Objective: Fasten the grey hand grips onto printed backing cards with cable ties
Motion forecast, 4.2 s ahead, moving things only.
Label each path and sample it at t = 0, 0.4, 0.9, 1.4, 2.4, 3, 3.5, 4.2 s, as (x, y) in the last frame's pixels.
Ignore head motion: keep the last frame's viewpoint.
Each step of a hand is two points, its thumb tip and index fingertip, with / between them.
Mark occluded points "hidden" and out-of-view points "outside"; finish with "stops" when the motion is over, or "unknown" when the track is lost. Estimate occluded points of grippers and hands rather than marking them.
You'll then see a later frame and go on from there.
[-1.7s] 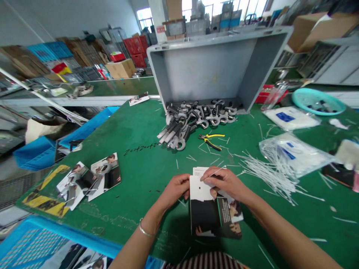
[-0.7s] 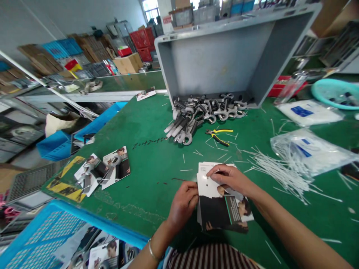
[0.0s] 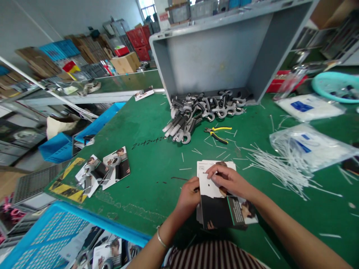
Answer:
printed backing card: (226, 200) (227, 205) (211, 177) (213, 182) (215, 187) stops
white cable tie: (213, 176) (206, 178) (210, 195) (220, 200) (222, 206) hidden hidden hidden
left hand: (208, 190)/(212, 191) (204, 184)/(203, 177) (193, 184)/(192, 181) (202, 203)/(198, 185) (202, 174)/(206, 170) (215, 177)/(218, 175) (214, 178)/(219, 176) (215, 180)/(219, 178)
right hand: (214, 177)/(210, 179) (213, 188)/(212, 189) (215, 150)/(210, 147) (201, 132)/(199, 134) (227, 191)/(222, 186) (219, 182)/(218, 185) stops

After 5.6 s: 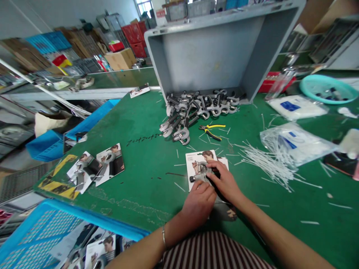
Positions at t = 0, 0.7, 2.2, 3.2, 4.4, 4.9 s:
white cable tie: hidden (199, 196) (205, 185) (204, 190) (190, 184) (193, 183)
left hand: (216, 199)/(216, 199) (192, 197)/(193, 196) (203, 188)/(204, 186) (202, 188)/(203, 193) (188, 181)/(185, 174) (192, 175)/(192, 172)
right hand: (210, 172)/(208, 167) (208, 196)/(208, 200) (208, 186)/(210, 189) (206, 191)/(206, 192) (193, 188)/(194, 191) (191, 194)/(196, 196)

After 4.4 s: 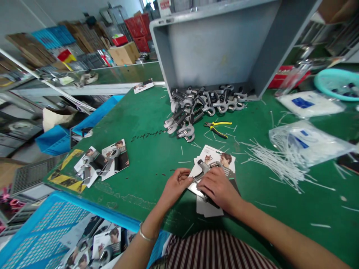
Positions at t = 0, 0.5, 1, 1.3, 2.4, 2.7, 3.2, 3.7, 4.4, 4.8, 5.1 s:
printed backing card: (212, 172) (215, 171) (213, 177) (210, 180) (201, 164) (201, 164) (201, 163) (181, 131) (178, 136) (180, 137) (155, 144)
grey hand grip: (209, 170) (212, 171) (209, 175) (212, 178) (204, 162) (204, 162) (204, 161) (182, 130) (179, 133) (182, 137) (155, 143)
yellow and black cutting pliers: (217, 128) (217, 128) (217, 128) (217, 128) (222, 170) (223, 171) (222, 172) (215, 170) (203, 170) (203, 183) (235, 183)
white cable tie: (196, 182) (199, 180) (201, 186) (205, 199) (202, 181) (202, 181) (202, 180) (188, 148) (189, 154) hidden hidden
left hand: (194, 178)/(191, 172) (198, 172)/(198, 170) (201, 182)/(197, 173) (203, 182)/(203, 173) (197, 163)/(194, 159) (198, 163)/(194, 159) (199, 162)/(195, 159) (178, 138)/(175, 137) (177, 146)/(172, 143) (174, 142)/(168, 139) unknown
right hand: (199, 186)/(200, 188) (197, 191)/(202, 193) (207, 184)/(204, 175) (220, 139)/(224, 119) (231, 172)/(218, 156) (231, 176)/(221, 157) (227, 176)/(221, 166) (214, 180)/(209, 165) (199, 176)/(199, 172) (198, 194)/(204, 201) (233, 191)/(232, 193)

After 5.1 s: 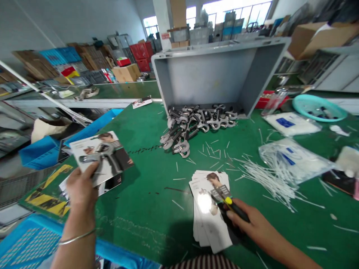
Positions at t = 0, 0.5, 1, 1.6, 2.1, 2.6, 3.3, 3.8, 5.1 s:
printed backing card: (151, 161) (94, 176) stops
grey hand grip: (151, 160) (91, 174) stops
yellow and black cutting pliers: (230, 203) (223, 149) stops
printed backing card: (216, 209) (216, 209) (210, 201) (192, 202) (188, 201) (193, 188) (202, 195) (198, 193) (199, 194)
white cable tie: hidden hidden (249, 168) (210, 177) (206, 180) (200, 184) (201, 188) (198, 188) (193, 203)
right hand: (228, 213)/(227, 214) (243, 162)/(243, 162) (252, 171)/(251, 172) (217, 175)/(216, 173) (209, 181)/(208, 180) (203, 184)/(203, 184) (204, 187)/(202, 187) (202, 188)/(197, 188) (233, 183)/(232, 183)

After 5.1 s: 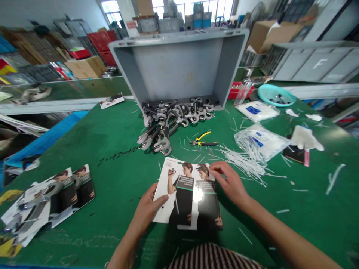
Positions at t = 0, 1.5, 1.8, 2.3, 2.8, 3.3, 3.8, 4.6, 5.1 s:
printed backing card: (176, 191) (195, 199) (196, 199) (198, 198) (199, 201) (200, 203) (205, 210) (198, 187) (186, 177)
white cable tie: (214, 167) (200, 169) (199, 173) (191, 166) (190, 173) (189, 175) (190, 190) (185, 173) (179, 187)
left hand: (170, 194)/(169, 184) (178, 187)/(180, 180) (178, 186)/(180, 179) (178, 184)/(180, 184) (175, 207)/(180, 202) (180, 190)/(185, 189) (182, 199)/(187, 198) (175, 169)/(177, 165) (174, 179)/(171, 175)
right hand: (213, 172)/(211, 172) (196, 172)/(193, 172) (194, 178)/(190, 176) (187, 174)/(187, 177) (188, 175)/(188, 179) (187, 177)/(188, 181) (188, 194)/(187, 191) (185, 175)/(185, 169) (190, 151)/(185, 149)

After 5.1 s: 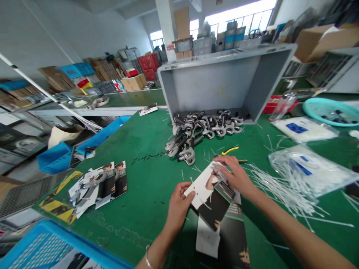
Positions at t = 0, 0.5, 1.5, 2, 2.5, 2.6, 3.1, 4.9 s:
printed backing card: (211, 194) (217, 200) (216, 205) (216, 203) (215, 201) (215, 201) (214, 201) hidden
white cable tie: (203, 203) (221, 220) (224, 231) hidden hidden hidden hidden hidden
left hand: (198, 193)/(194, 188) (198, 215)/(195, 204) (212, 189)/(215, 185) (216, 193)/(218, 192) (215, 194)/(217, 193) stops
right hand: (217, 167)/(212, 164) (198, 151)/(193, 151) (225, 211)/(222, 212) (220, 199)/(220, 203) (218, 200)/(218, 204) (218, 200)/(218, 205) (217, 196)/(216, 200) unknown

